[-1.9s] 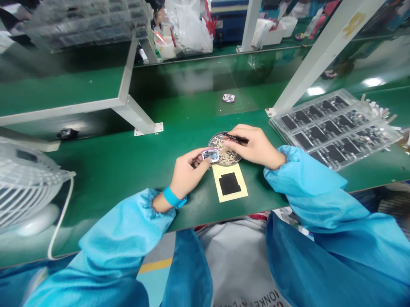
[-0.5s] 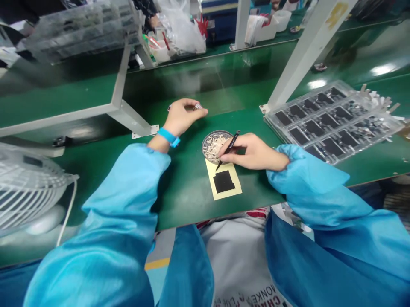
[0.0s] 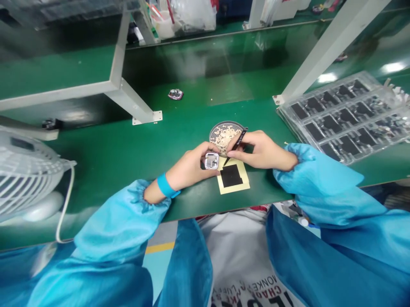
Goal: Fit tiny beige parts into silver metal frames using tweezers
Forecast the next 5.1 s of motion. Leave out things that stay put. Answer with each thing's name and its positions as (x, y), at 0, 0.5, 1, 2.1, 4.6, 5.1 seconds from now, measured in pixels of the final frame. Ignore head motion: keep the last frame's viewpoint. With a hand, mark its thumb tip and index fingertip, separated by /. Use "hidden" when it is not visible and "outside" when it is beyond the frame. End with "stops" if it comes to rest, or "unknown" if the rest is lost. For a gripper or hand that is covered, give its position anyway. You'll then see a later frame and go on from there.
black tweezers: (235, 147) (247, 138) (251, 141) (244, 145) hidden (241, 109)
left hand: (220, 173)/(219, 153) (223, 171)/(218, 150) (218, 157)/(217, 151) (213, 161)/(218, 150) (223, 154)/(218, 148) (217, 147)/(213, 150)
right hand: (228, 156)/(228, 152) (238, 146)/(238, 141) (239, 149)/(240, 144) (229, 155)/(228, 150) unknown

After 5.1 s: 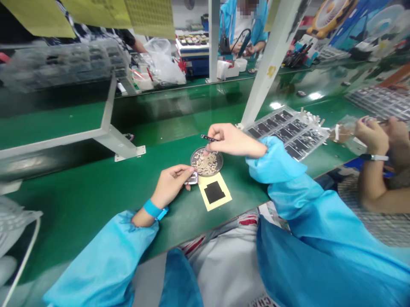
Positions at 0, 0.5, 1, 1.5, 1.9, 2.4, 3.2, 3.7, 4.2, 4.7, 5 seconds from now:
black tweezers: (210, 139) (208, 150) (202, 164) (204, 161) (204, 159) (203, 159) (202, 161) (205, 157) (205, 161) (205, 166) (208, 156)
small silver metal frame: (191, 177) (186, 174) (188, 171) (188, 167) (189, 166) (189, 165) (192, 168) stops
small black display panel with flex cable: (208, 149) (195, 158) (190, 167) (189, 166) (190, 165) (189, 164) (192, 168) stops
left hand: (198, 168)/(196, 172) (191, 164)/(192, 169) (186, 165)/(192, 163) (190, 170)/(191, 160) (194, 173)/(190, 158) (196, 173)/(192, 159) (197, 174)/(198, 164) (195, 171)/(196, 163) stops
right hand: (205, 150)/(212, 144) (200, 160)/(199, 159) (193, 173)/(203, 180) (193, 169)/(204, 176) (194, 167)/(205, 175) (192, 171)/(197, 161) (187, 174)/(195, 171) (190, 169)/(195, 162) (195, 168)/(194, 167) (198, 172)/(196, 171) (198, 165)/(198, 162)

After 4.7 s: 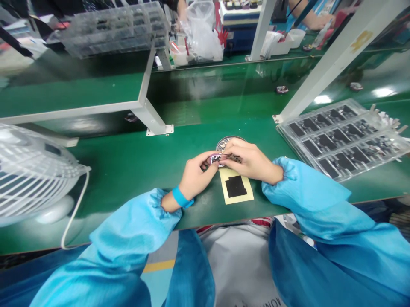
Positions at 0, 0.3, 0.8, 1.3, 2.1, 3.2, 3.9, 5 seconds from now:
black tweezers: (233, 158) (238, 147) (231, 157) (245, 138) (245, 133) (245, 134) (245, 139) (259, 124)
small silver metal frame: (216, 159) (216, 159) (214, 160) (202, 145) (181, 110) (172, 115) stops
small black display panel with flex cable: (216, 159) (217, 159) (215, 159) (202, 145) hidden (172, 115) stops
left hand: (217, 163)/(222, 154) (217, 161)/(220, 153) (216, 163)/(221, 155) (203, 145)/(204, 137) (194, 121)/(193, 111) (202, 122)/(203, 125) (202, 121)/(201, 134) (247, 101)/(244, 101)
right hand: (223, 162)/(222, 161) (225, 154)/(226, 151) (222, 161)/(220, 160) (238, 139)/(235, 139) (237, 137)/(236, 135) (238, 137)/(240, 137) (236, 140)/(237, 140) (254, 120)/(249, 127)

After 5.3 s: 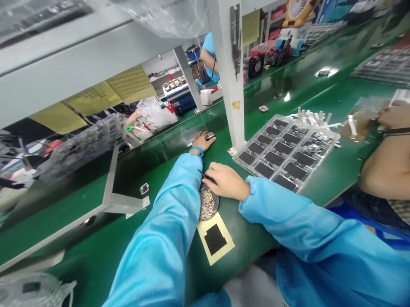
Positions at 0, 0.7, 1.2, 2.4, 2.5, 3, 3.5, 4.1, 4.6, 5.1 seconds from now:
black tweezers: (209, 178) (206, 181) (203, 213) (203, 212) (202, 214) (202, 220) (201, 219) (202, 212) (201, 209) (199, 209)
small silver metal frame: (209, 136) (175, 223) (167, 228) (179, 235) (180, 235) (180, 235) (180, 235) (174, 236) (169, 237) (173, 242)
left hand: (215, 139)/(210, 133) (179, 206)/(186, 199) (184, 219)/(183, 202) (194, 220)/(191, 215) (194, 220)/(191, 215) (194, 220)/(190, 216) (192, 220)/(190, 215) (190, 222)/(186, 214) (187, 221)/(184, 214) (190, 227)/(189, 216)
right hand: (203, 180)/(209, 180) (199, 189)/(201, 186) (198, 225)/(200, 221) (195, 222)/(194, 220) (194, 224)/(192, 223) (195, 229)/(191, 229) (196, 227)/(189, 228) (194, 225)/(192, 221) (194, 220)/(196, 215) (194, 218)/(195, 211)

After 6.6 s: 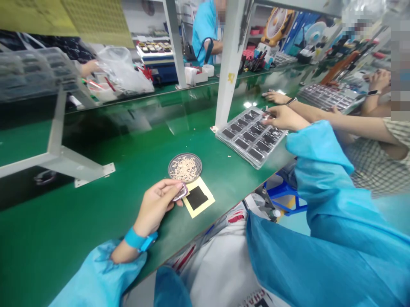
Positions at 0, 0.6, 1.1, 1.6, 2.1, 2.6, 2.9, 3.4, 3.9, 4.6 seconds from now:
black tweezers: (270, 117) (185, 155) (181, 162) (182, 163) (182, 163) (179, 165) (180, 165) (182, 172) (178, 173) (180, 168)
small silver metal frame: (179, 192) (163, 181) (164, 178) (166, 177) (167, 176) (167, 178) (167, 177) (172, 183) (175, 185) (167, 180)
small black display panel with flex cable: (265, 120) (169, 171) (166, 175) (166, 175) (167, 175) (167, 177) (167, 177) (172, 182) (175, 185) (167, 180)
left hand: (184, 184)/(182, 184) (173, 182)/(166, 170) (174, 186)/(164, 166) (172, 183)/(165, 167) (172, 183)/(166, 168) (174, 185)/(167, 168) (174, 184)/(167, 168) (181, 186)/(175, 173) (182, 188)/(177, 176) (174, 184)/(170, 172)
right hand: (260, 123)/(262, 119) (171, 171)/(173, 165) (169, 179)/(176, 179) (169, 178)/(178, 179) (169, 177)/(178, 180) (169, 182)/(173, 169) (169, 179)/(172, 169) (176, 177)/(174, 175) (174, 178)/(175, 177) (170, 180)/(173, 171)

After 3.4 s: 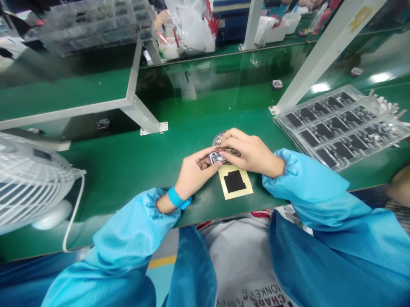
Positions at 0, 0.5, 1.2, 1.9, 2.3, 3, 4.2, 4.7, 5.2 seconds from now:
black tweezers: (229, 150) (225, 149) (230, 145) (229, 144) (229, 145) (224, 140) (223, 141) (231, 143) (228, 150)
left hand: (224, 164)/(220, 148) (225, 166)/(221, 152) (220, 160)/(218, 145) (218, 159)/(220, 145) (217, 160)/(220, 147) (218, 152)/(217, 141) (220, 156)/(217, 145) (217, 158)/(219, 149) (216, 161)/(219, 149)
right hand: (223, 154)/(219, 150) (220, 153)/(220, 152) (217, 155)/(221, 145) (212, 153)/(219, 153) (211, 157)/(222, 155) (211, 148)/(216, 151) (205, 154)/(219, 154) (216, 152)/(217, 150) (220, 155)/(218, 156)

